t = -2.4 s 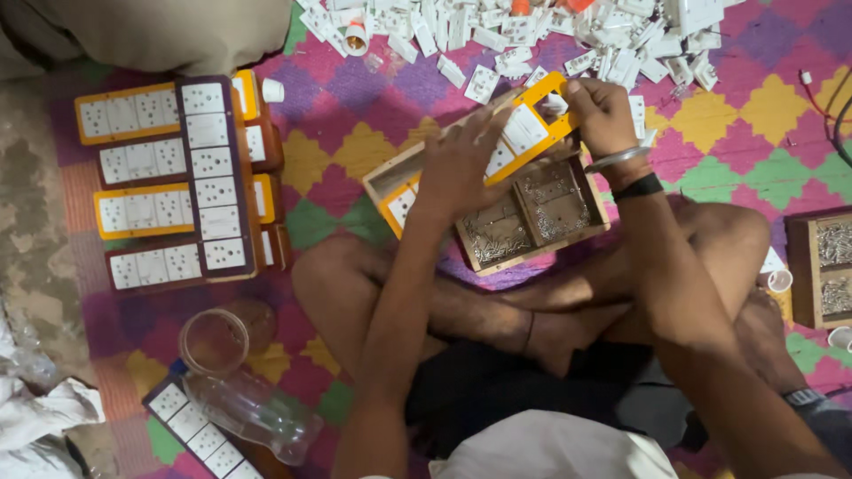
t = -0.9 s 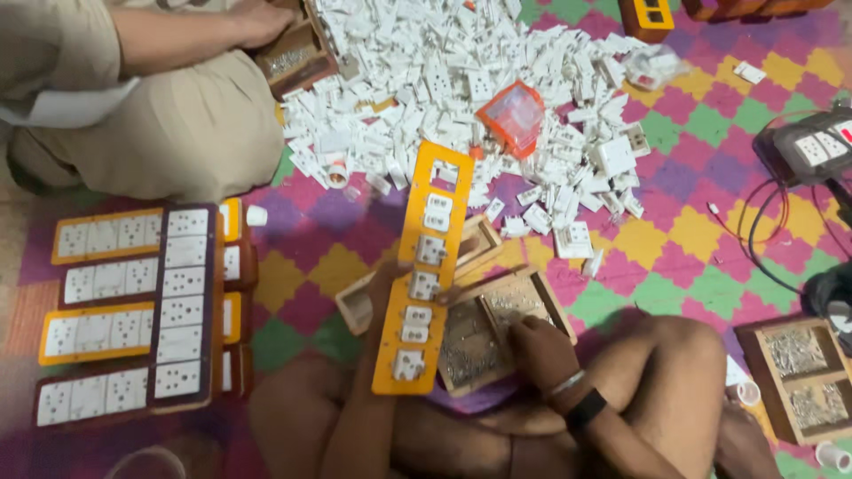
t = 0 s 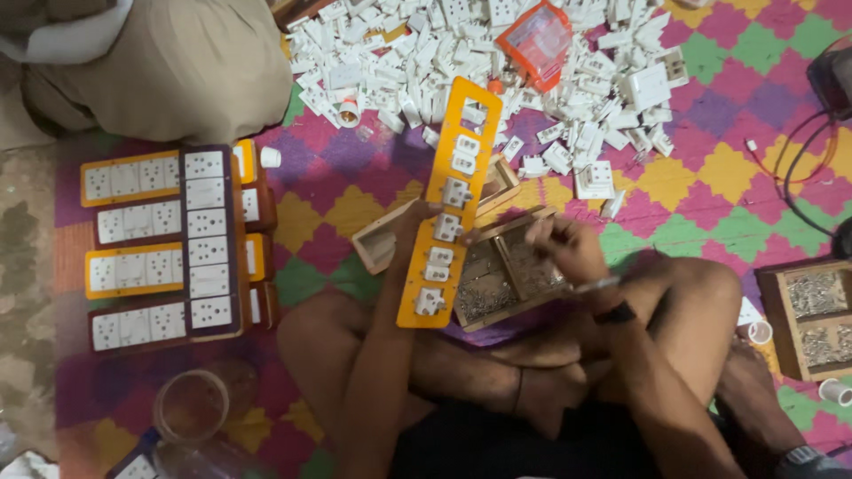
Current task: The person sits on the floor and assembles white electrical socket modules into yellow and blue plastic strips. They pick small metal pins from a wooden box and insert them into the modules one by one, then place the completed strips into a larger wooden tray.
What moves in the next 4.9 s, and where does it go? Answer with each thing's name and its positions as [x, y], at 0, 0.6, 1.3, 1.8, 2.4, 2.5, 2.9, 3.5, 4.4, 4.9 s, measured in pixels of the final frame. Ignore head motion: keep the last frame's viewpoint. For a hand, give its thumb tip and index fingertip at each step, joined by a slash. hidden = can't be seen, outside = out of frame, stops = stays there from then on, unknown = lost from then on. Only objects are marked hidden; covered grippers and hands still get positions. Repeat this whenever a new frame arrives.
left hand: [435, 207]/[468, 191] [443, 212]/[482, 187] [435, 200]/[480, 188] [435, 202]/[490, 186] [437, 193]/[478, 174] [437, 193]/[477, 173] [440, 189]/[478, 169] [435, 193]/[477, 170] [456, 199]/[487, 177] [456, 196]/[483, 171]
right hand: [530, 235]/[530, 239] [500, 155]/[494, 157] [517, 163]/[507, 137] [530, 161]/[505, 140] [531, 277]/[539, 270] [526, 275]/[534, 267] [534, 274]/[531, 260] [539, 274]/[541, 261] [507, 165]/[528, 165] [505, 165]/[523, 167]

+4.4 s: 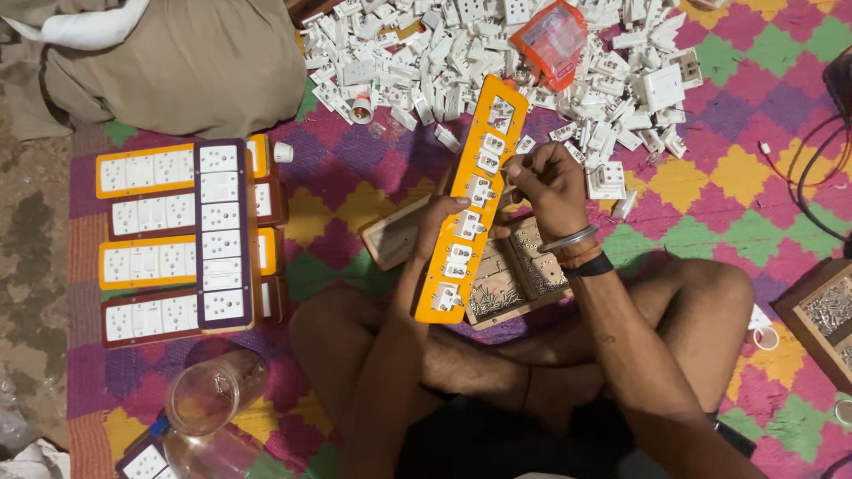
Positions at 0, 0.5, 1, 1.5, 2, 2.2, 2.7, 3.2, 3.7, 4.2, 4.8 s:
left hand: [461, 201]/[492, 180] [460, 198]/[488, 173] [461, 198]/[494, 179] [450, 189]/[489, 180] [447, 187]/[489, 172] [447, 188]/[489, 178] [461, 191]/[491, 177] [469, 191]/[498, 174] [471, 191]/[500, 178] [480, 199]/[510, 185] [481, 200]/[508, 191]
right hand: [512, 168]/[534, 169] [510, 168]/[528, 171] [507, 165]/[518, 162] [516, 198]/[502, 177] [511, 191]/[497, 169] [513, 194]/[499, 169] [533, 272]/[538, 259] [533, 263]/[533, 261] [543, 244]/[541, 237] [511, 139]/[512, 134] [514, 143]/[517, 139]

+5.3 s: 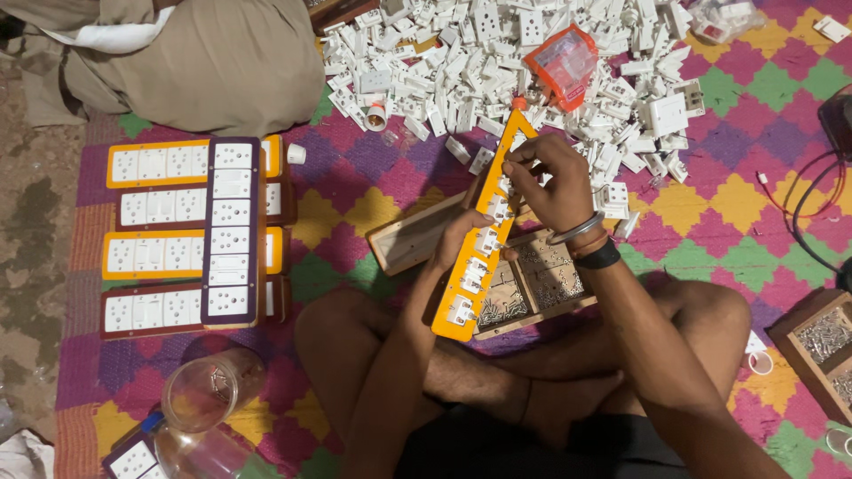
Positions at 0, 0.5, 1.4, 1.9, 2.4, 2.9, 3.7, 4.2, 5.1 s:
left hand: [484, 218]/[510, 206] [493, 224]/[503, 176] [489, 219]/[494, 171] [477, 210]/[476, 170] [480, 208]/[480, 170] [482, 209]/[482, 173] stops
right hand: [508, 167]/[516, 157] [522, 144]/[530, 148] [557, 148]/[571, 148] [528, 291]/[532, 286] [538, 291]/[531, 279] [539, 290]/[532, 277] [534, 288]/[528, 280] [535, 205]/[535, 203] [505, 174]/[504, 167]

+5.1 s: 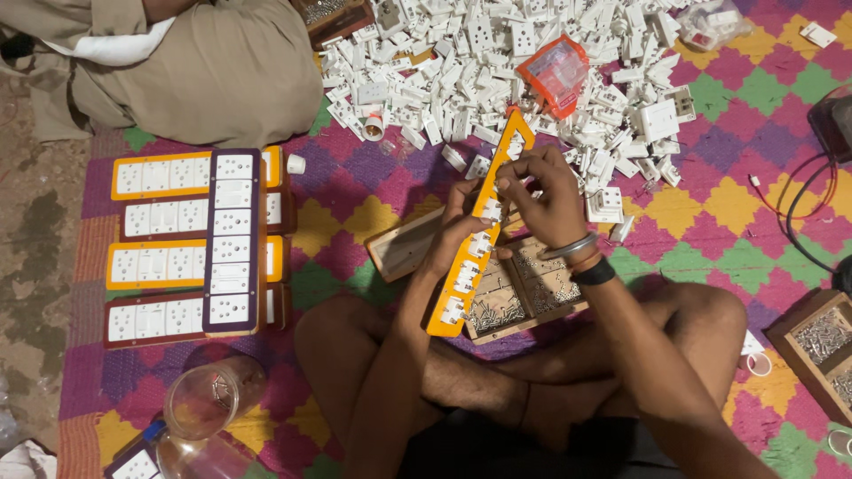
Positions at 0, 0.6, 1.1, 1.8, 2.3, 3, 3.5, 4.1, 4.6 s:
yellow plastic socket strip: [482, 225] [483, 228] [481, 228] [481, 210] [386, 193] [402, 201] [438, 207] [447, 211] [443, 213]
white socket module: hidden hidden hidden hidden hidden [493, 146] [526, 171] [521, 173] [512, 181]
left hand: [485, 223]/[485, 183] [489, 226]/[489, 185] [488, 225]/[488, 182] [490, 242]/[493, 188] [410, 210]/[362, 164] [415, 218]/[380, 169] [453, 234]/[429, 174] [461, 243]/[442, 176] [453, 241]/[439, 178]
right hand: [504, 182]/[504, 174] [506, 177]/[524, 160] [509, 176]/[526, 160] [543, 150]/[546, 163] [518, 167]/[514, 165] [480, 141]/[489, 135] [540, 185]/[542, 169] [535, 185]/[536, 175] [524, 228]/[526, 224]

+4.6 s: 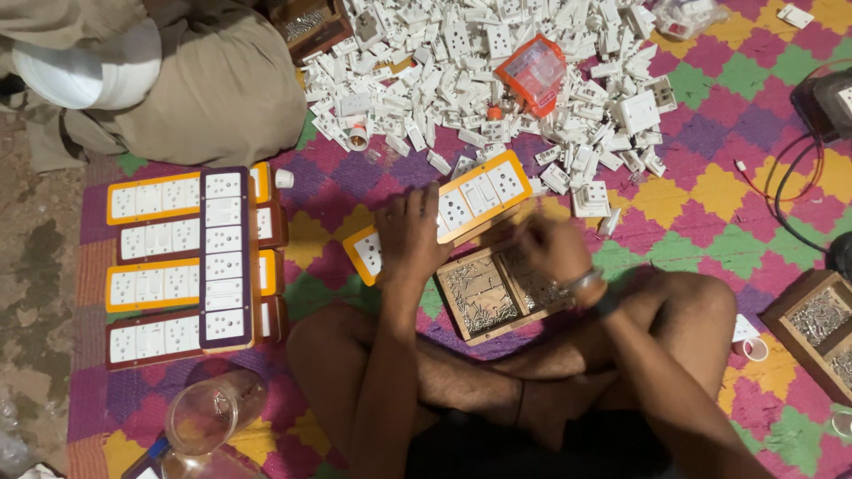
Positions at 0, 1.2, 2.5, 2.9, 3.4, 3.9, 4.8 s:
white socket module: [505, 181] [512, 180] [512, 169] [498, 162] [506, 176] [505, 177] [515, 183]
left hand: [450, 244]/[433, 182] [455, 248]/[435, 182] [467, 245]/[438, 184] [453, 236]/[426, 180] [456, 243]/[432, 185] [455, 245]/[433, 185] [467, 247]/[442, 188]
right hand: [520, 227]/[521, 223] [485, 298]/[481, 295] [524, 186]/[534, 174] [510, 215]/[516, 210] [475, 300]/[468, 285] [480, 302]/[477, 284] [519, 166]/[513, 164]

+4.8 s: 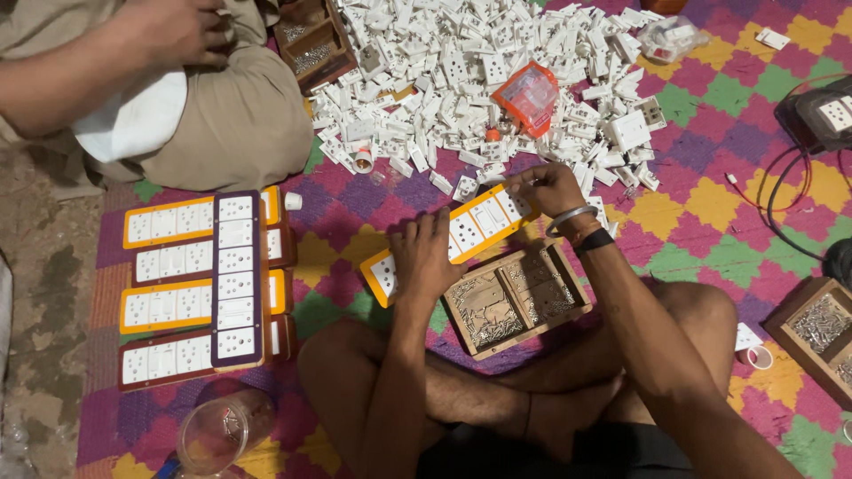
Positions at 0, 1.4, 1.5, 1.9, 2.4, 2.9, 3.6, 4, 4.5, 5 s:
yellow plastic socket strip: [449, 243] [453, 237] [457, 239] [470, 263] [442, 264] [437, 270] [441, 275] stops
white socket module: [513, 204] [514, 192] [518, 190] [520, 206] [448, 177] [440, 184] [451, 188] stops
left hand: [468, 267]/[443, 210] [470, 264]/[446, 205] [473, 261]/[457, 201] [501, 270]/[522, 211] [407, 167]/[391, 107] [418, 209]/[459, 182] [433, 241]/[442, 198] stops
right hand: [516, 187]/[511, 185] [521, 171]/[515, 174] [525, 168]/[517, 173] [519, 180]/[511, 187] [510, 237]/[516, 242] [524, 305]/[518, 296] [528, 302]/[527, 290] [530, 302]/[529, 289] [534, 298]/[535, 288] [531, 286]/[531, 283]

